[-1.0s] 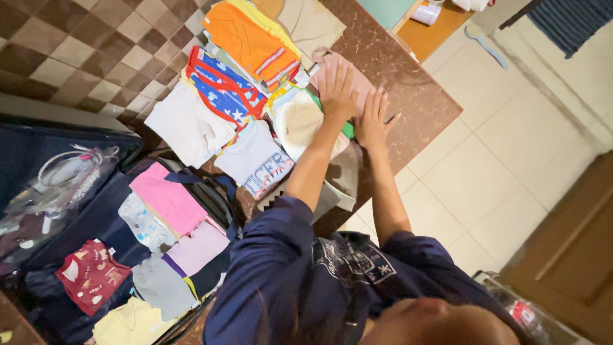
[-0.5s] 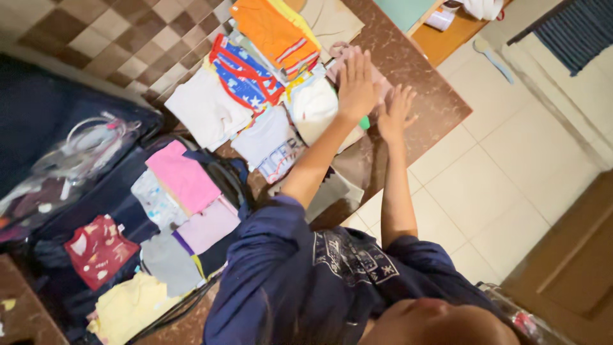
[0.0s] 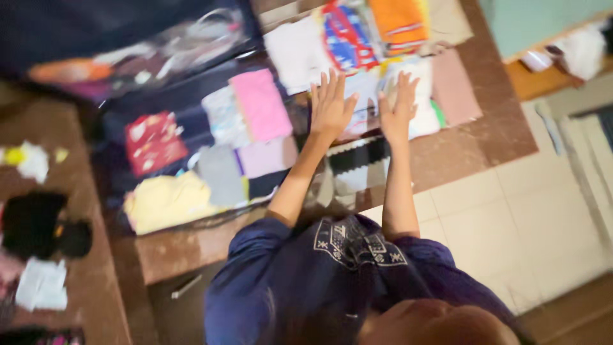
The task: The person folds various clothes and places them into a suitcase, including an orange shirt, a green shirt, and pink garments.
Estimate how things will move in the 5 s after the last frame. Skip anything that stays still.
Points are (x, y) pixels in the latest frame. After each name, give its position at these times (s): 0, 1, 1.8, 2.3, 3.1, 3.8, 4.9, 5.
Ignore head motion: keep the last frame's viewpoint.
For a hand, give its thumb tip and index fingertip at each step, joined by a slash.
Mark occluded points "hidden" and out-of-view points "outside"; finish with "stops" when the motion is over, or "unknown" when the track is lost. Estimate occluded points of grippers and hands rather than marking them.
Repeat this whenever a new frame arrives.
bright pink folded garment: (261, 104) (252, 95) (241, 108) (235, 96) (237, 100) (248, 100) (437, 125) (448, 128)
left hand: (357, 97)/(340, 72) (260, 111)/(249, 105) (252, 107)/(259, 105) (237, 94)/(251, 80) (237, 102)/(239, 90) (228, 90)/(236, 82) (425, 103)/(423, 81) (440, 104)/(446, 78)
right hand: (382, 101)/(404, 79) (257, 128)/(264, 106) (248, 132)/(242, 125) (257, 116)/(268, 100) (267, 114)/(256, 106) (275, 111)/(276, 105) (452, 148)/(458, 144) (459, 152)/(469, 148)

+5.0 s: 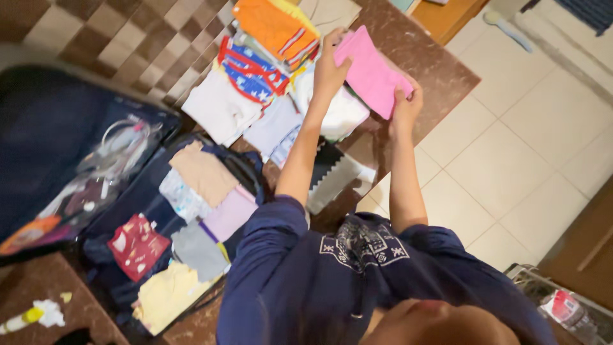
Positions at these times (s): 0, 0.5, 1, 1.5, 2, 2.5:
bright pink folded garment: (373, 72) (376, 80) (359, 67) (362, 46) (360, 47) (332, 78)
left hand: (351, 56)/(341, 31) (345, 70)/(352, 52) (355, 74)/(358, 49) (359, 49)/(356, 28) (365, 67)/(364, 48) (346, 110)/(342, 88)
right hand: (398, 86)/(405, 78) (395, 95)/(406, 82) (360, 92)/(372, 75) (377, 79)/(404, 62) (383, 62)/(394, 53) (369, 87)/(369, 87)

